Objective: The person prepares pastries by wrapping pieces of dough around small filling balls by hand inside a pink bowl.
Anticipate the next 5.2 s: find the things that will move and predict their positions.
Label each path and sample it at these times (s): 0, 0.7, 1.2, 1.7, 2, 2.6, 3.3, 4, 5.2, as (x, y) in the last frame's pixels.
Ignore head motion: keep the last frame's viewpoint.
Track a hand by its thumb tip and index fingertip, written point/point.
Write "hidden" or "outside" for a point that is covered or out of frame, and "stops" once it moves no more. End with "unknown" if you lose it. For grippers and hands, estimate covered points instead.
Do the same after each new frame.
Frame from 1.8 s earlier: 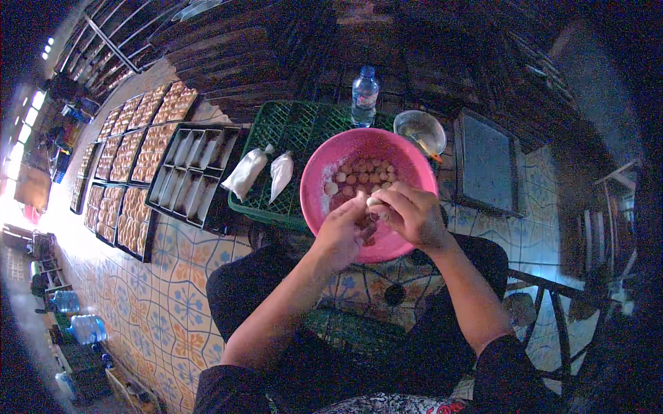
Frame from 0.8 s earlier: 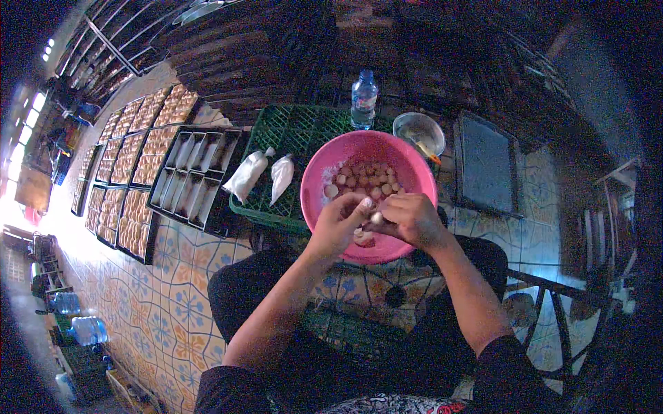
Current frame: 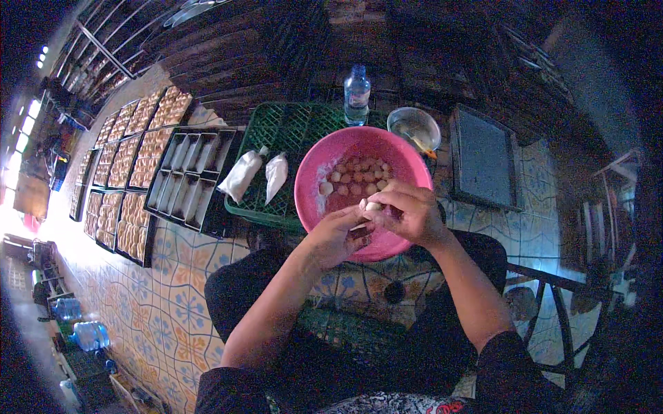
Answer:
small white dough ball: (372, 207) (372, 211) (373, 213) (375, 196) (363, 181) (358, 173) hidden hidden hidden
large lump of dough: (359, 234) (359, 234) (359, 234) (359, 234) (359, 234) (360, 232) (356, 227) (354, 224) (357, 216)
left hand: (359, 204)/(370, 203) (360, 205)/(367, 201) (373, 211)/(372, 211) (342, 189)/(339, 191) (347, 223)/(341, 219) (346, 232)/(343, 231) (352, 218)/(351, 217) (341, 220)/(339, 218) (353, 215)/(349, 212)
right hand: (369, 215)/(372, 199) (377, 219)/(374, 201) (376, 219)/(373, 201) (381, 195)/(368, 191) (375, 184)/(371, 180) (365, 174)/(361, 167) (379, 212)/(378, 203) (360, 227)/(359, 213) (364, 215)/(362, 205)

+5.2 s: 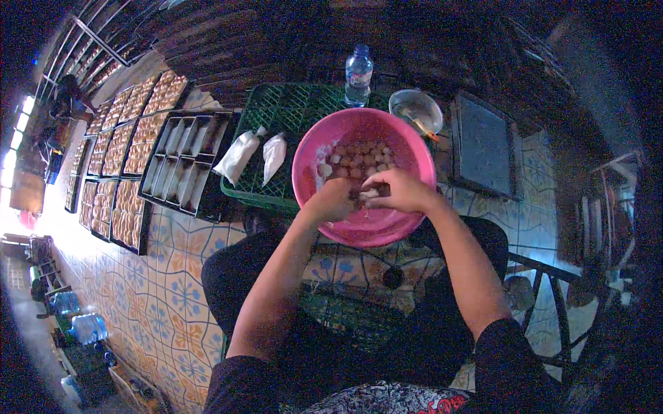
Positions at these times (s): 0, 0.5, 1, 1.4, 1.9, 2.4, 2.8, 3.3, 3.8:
large lump of dough: (363, 196) (366, 203) (363, 206) (360, 208) (355, 212) stops
small white dough ball: hidden hidden (386, 191) (379, 186) (364, 181) (370, 178) (376, 175) (369, 173) (369, 176)
left hand: (355, 197)/(351, 194) (354, 204)/(352, 203) (355, 207)/(357, 202) (356, 214)/(367, 196) (357, 178)/(354, 171) (364, 175)/(360, 169) (373, 174)/(370, 173) (364, 167)/(364, 166) (367, 171)/(368, 174)
right hand: (367, 196)/(365, 187) (379, 208)/(376, 196) (385, 190)/(381, 185) (378, 189)/(375, 184) (371, 183)/(370, 171) (378, 175)/(374, 167) (380, 176)/(378, 162) (378, 170)/(376, 169) (376, 179)/(374, 173)

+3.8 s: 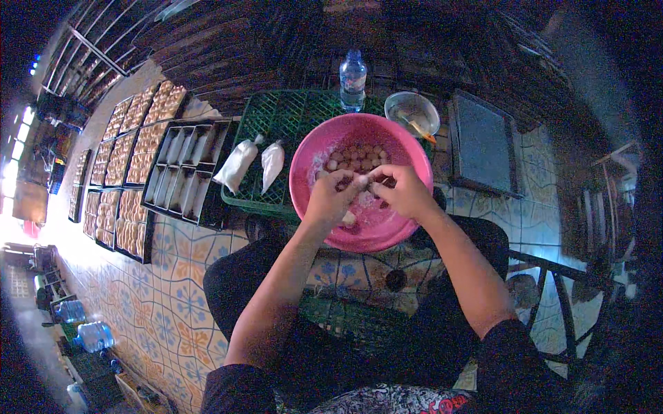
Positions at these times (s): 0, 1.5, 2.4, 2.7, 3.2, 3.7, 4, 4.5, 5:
small white dough ball: (364, 181) (365, 164) (366, 167) (362, 170) (355, 171) (365, 178) (365, 175) (362, 171) (357, 172)
left hand: (362, 176)/(364, 179) (356, 173)/(350, 163) (361, 171)/(367, 161) (358, 173)/(364, 163) (347, 172)/(351, 167) (358, 178)/(360, 176) (361, 173)/(362, 171) (347, 168)/(357, 168) (347, 170)/(349, 165)
right hand: (371, 184)/(369, 178) (380, 160)/(369, 162) (373, 169)/(370, 165) (371, 173)/(373, 162) (365, 179)/(367, 171) (365, 186)/(364, 166) (370, 178)/(370, 160) (369, 174)/(370, 166) (370, 171)/(363, 167)

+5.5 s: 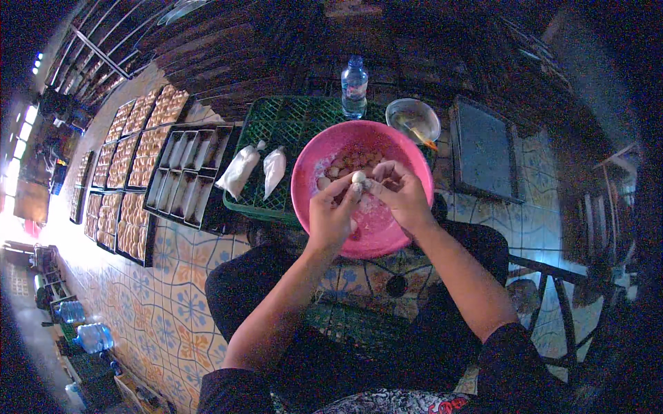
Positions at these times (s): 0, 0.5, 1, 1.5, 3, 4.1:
small white dough ball: (358, 178) (363, 185) (365, 185) (365, 188) stops
right hand: (368, 181)/(369, 168) (370, 189)/(368, 175) (369, 189)/(375, 176) (370, 194)/(366, 172) (369, 202)/(365, 184) (370, 192)/(367, 179)

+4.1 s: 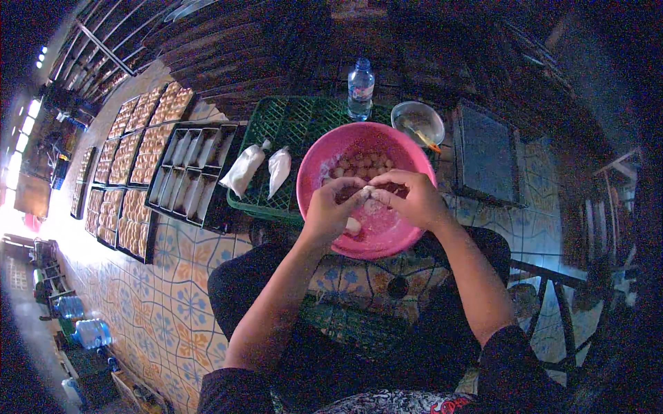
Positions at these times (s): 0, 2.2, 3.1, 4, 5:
large lump of dough: (352, 226) (352, 226) (364, 204) (358, 212) hidden
small white dough ball: (368, 191) (393, 191) hidden hidden hidden
left hand: (367, 190)/(362, 184) (349, 211)/(347, 193) (362, 199)/(353, 201) (354, 213)/(349, 209) (344, 210)/(340, 213)
right hand: (377, 192)/(373, 180) (391, 193)/(393, 182) (381, 183)/(377, 167) (388, 194)/(382, 185) (372, 220)/(368, 210)

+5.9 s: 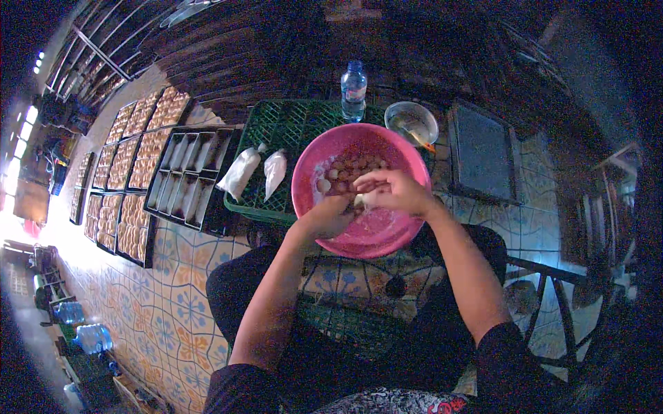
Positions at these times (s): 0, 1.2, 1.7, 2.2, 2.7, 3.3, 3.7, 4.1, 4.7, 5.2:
large lump of dough: (357, 204) hidden (356, 233) (351, 225) stops
small white dough ball: hidden (388, 167) (371, 181) (355, 184) (359, 191) (360, 190) (356, 188) (364, 186) (360, 194) (370, 195)
left hand: (355, 211)/(358, 199) (346, 207)/(346, 202) (360, 217)/(357, 212) (354, 184)/(350, 182) (356, 195)/(357, 197) (358, 188)/(355, 185) (353, 189)/(351, 183) (356, 187)/(357, 181) (348, 183)/(348, 179) (360, 193)/(357, 192)
right hand: (370, 192)/(360, 187) (385, 166)/(380, 168) (376, 179)/(376, 172) (370, 185)/(366, 171) (369, 190)/(368, 182) (368, 193)/(364, 182) (365, 190)/(361, 173) (366, 193)/(365, 177) (359, 200)/(364, 182) (367, 200)/(371, 186)

